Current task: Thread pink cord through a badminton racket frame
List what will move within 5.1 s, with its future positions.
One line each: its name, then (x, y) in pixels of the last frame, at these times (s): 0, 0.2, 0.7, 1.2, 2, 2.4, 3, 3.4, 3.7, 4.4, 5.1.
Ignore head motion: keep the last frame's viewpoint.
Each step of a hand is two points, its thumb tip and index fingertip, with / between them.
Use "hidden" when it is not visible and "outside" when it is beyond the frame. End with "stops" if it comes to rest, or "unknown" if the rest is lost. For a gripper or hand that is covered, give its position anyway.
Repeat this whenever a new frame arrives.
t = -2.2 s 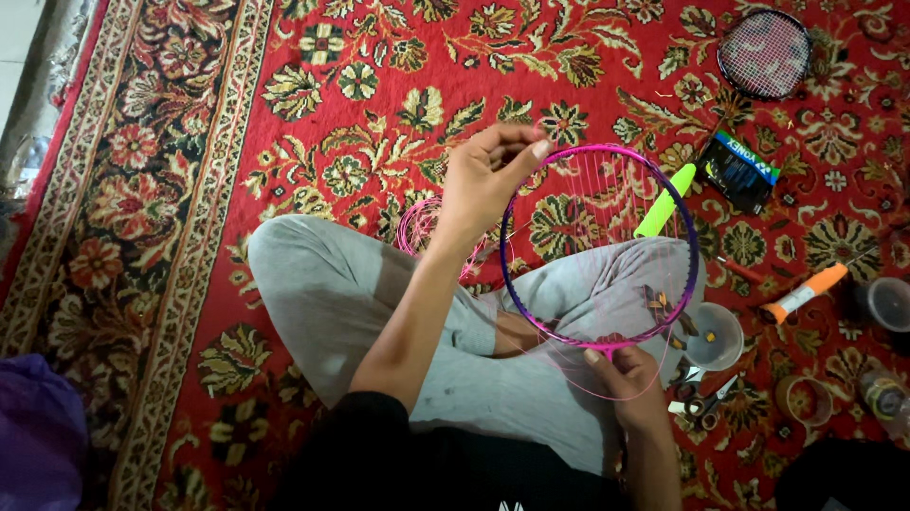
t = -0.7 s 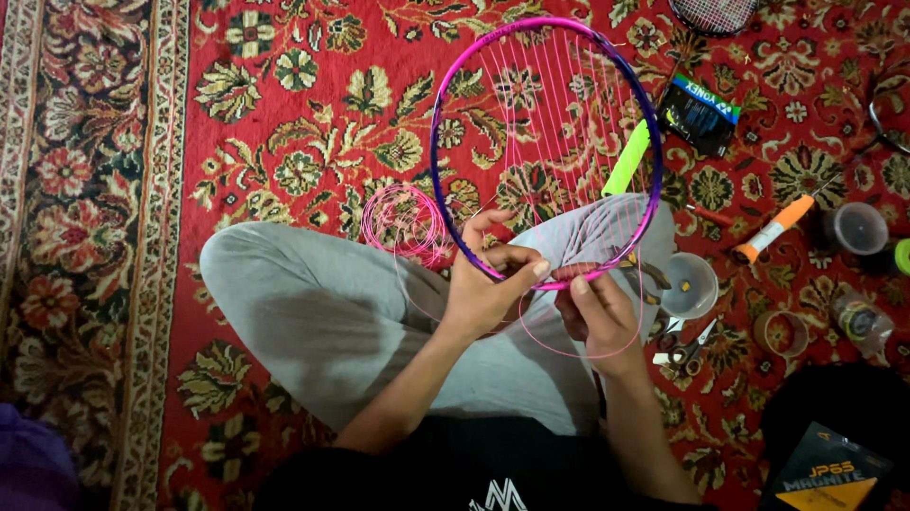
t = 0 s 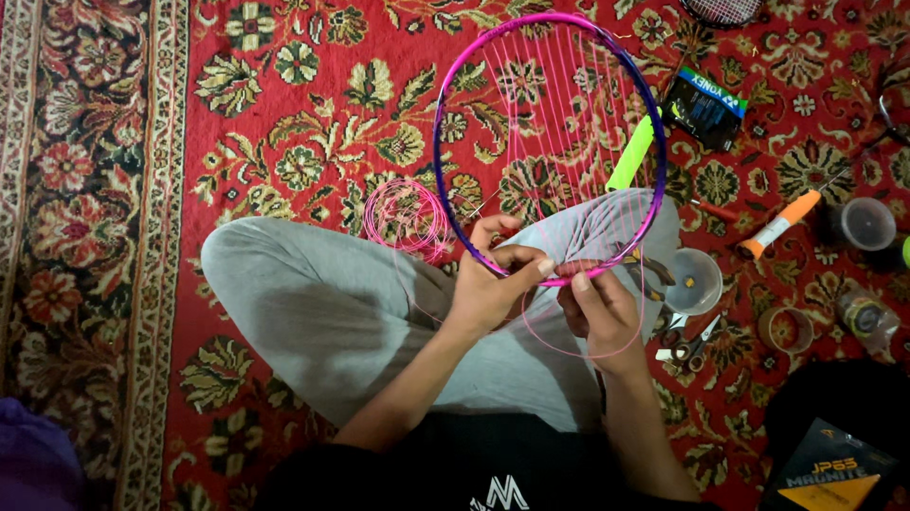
pink and purple badminton racket: (549, 153) (549, 152) (549, 152) (547, 151) (545, 154) (547, 156) (510, 157) (511, 160) (510, 148) (555, 107) (531, 137)
pink cord: (407, 219) (406, 218) (407, 217) (407, 216) (408, 216) (408, 214) (411, 211) (416, 215) (411, 218) (427, 233) (449, 227)
left hand: (551, 267)/(520, 223) (551, 266)/(516, 221) (553, 268)/(516, 223) (552, 270)/(514, 228) (550, 270)/(512, 231) (551, 279)/(520, 238) (538, 265)/(535, 259) (527, 261)/(524, 252) (536, 265)/(538, 257) (392, 222)/(396, 212) (525, 223)/(514, 261)
right hand: (581, 276)/(561, 271) (582, 274)/(561, 270) (581, 275)/(559, 271) (581, 276)/(560, 273) (580, 277)/(557, 273) (578, 283)/(555, 280) (637, 248)/(626, 228) (601, 258)/(573, 273) (559, 262)/(552, 263) (574, 231)/(566, 253) (643, 222)/(644, 211)

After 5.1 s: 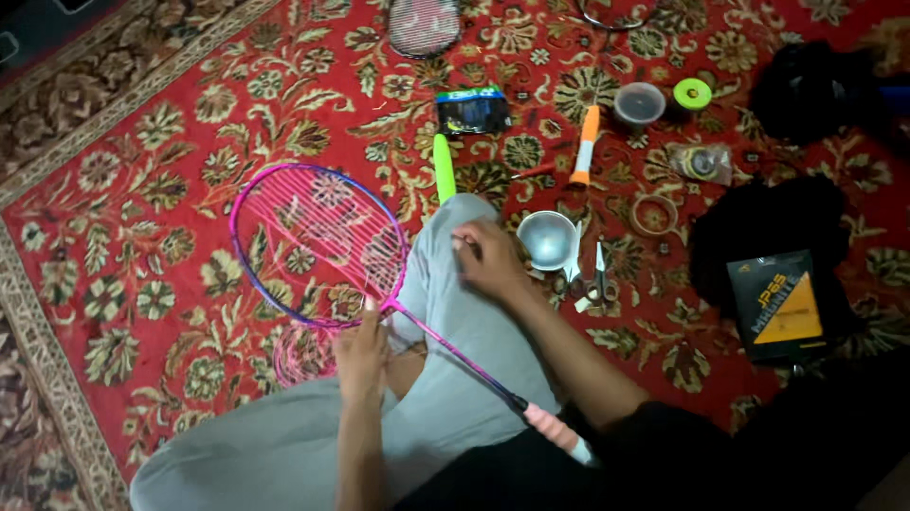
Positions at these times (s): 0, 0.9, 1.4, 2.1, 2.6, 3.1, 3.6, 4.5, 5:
pink and purple badminton racket: (320, 247) (310, 250) (290, 261) (292, 250) (323, 204) (286, 218) (344, 176) (298, 204) (325, 177)
pink cord: (303, 355) (303, 346) (184, 390) (268, 358) (275, 356) (266, 372) (290, 363) (272, 366) (288, 360)
left hand: (368, 306)/(376, 342) (354, 307)/(372, 332) (346, 315)/(363, 360) (362, 316)/(380, 326) (326, 353)/(322, 349) (371, 322)/(368, 318) (288, 360)/(272, 351) (306, 346)/(291, 331) (251, 372)/(248, 368)
right hand: (457, 241)/(453, 232) (599, 467)/(607, 494) outside (378, 312)/(398, 321) (395, 265)/(401, 288) (370, 290)/(380, 311) (403, 248)/(412, 271) (375, 274)/(384, 296) (394, 255)/(402, 277)

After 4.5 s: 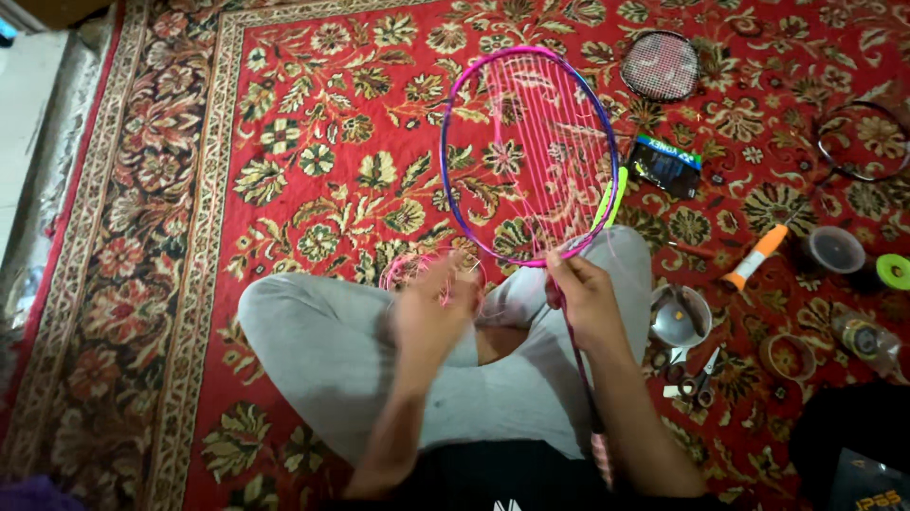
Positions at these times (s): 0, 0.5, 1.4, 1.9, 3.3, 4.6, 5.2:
pink and purple badminton racket: (529, 159) (568, 149) (515, 168) (526, 159) (537, 163) (544, 162) (535, 161)
pink cord: (424, 275) (428, 279) (415, 277) (415, 273) (437, 283) stops
left hand: (461, 277)/(453, 257) (398, 270)/(395, 266) (494, 285)/(496, 279) (506, 277)/(500, 267) (435, 292)/(433, 258) (440, 290)/(443, 261) (440, 287)/(437, 271)
right hand: (552, 253)/(546, 276) (578, 247)/(573, 269) (544, 262)/(543, 283) (552, 255)/(546, 275) (554, 262)/(547, 279) (563, 263)/(551, 278) (554, 270)/(544, 278)

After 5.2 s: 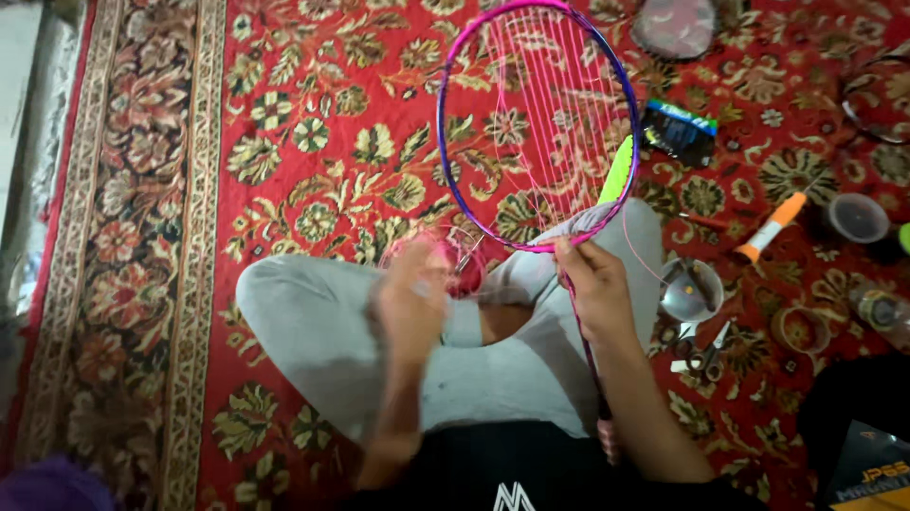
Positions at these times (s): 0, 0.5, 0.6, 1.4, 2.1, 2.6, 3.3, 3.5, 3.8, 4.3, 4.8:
pink and purple badminton racket: (539, 128) (544, 125) (537, 132) (516, 138) (554, 124) (565, 120) (514, 138) (557, 124) (565, 121) (570, 120) (535, 129)
pink cord: (444, 261) (421, 262) (430, 266) (417, 258) (440, 257) (432, 259) (429, 259) (440, 265) (444, 265) (445, 265) (432, 265)
left hand: (442, 265)/(438, 248) (376, 269)/(374, 254) (391, 266)/(391, 246) (490, 275)/(488, 262) (425, 275)/(428, 233) (388, 262)/(392, 256) (521, 272)/(520, 273) (435, 265)/(418, 257) (443, 275)/(431, 235) (361, 257)/(361, 258) (526, 275)/(527, 269)
right hand: (560, 244)/(550, 252) (566, 243)/(556, 251) (562, 244)/(553, 255) (546, 251)/(537, 261) (574, 241)/(559, 244) (582, 239)/(569, 244) (543, 252)/(533, 260) (577, 242)/(563, 247) (580, 241)/(568, 242) (587, 239)/(575, 239) (558, 255)/(547, 255)

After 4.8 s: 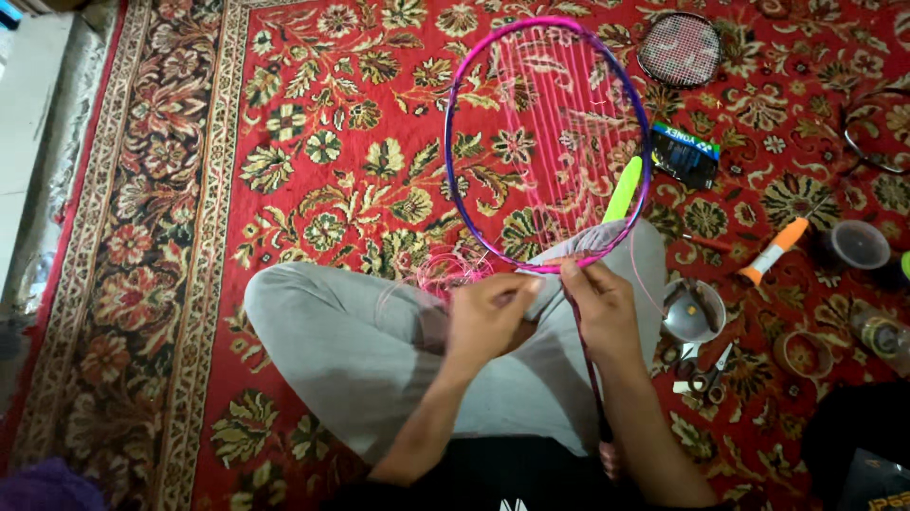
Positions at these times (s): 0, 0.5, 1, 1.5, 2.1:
pink and purple badminton racket: (547, 148) (561, 143) (541, 155) (530, 157) (559, 161)
pink cord: (442, 275) (473, 277) (449, 283) (433, 284) (442, 274)
left hand: (534, 288)/(536, 282) (463, 275)/(463, 265) (447, 273)/(446, 293) (514, 288)/(502, 287) (379, 285)/(380, 264)
right hand: (567, 270)/(555, 270) (576, 264)/(564, 261) (560, 263)/(561, 289) (555, 267)/(556, 297) (579, 261)/(569, 277)

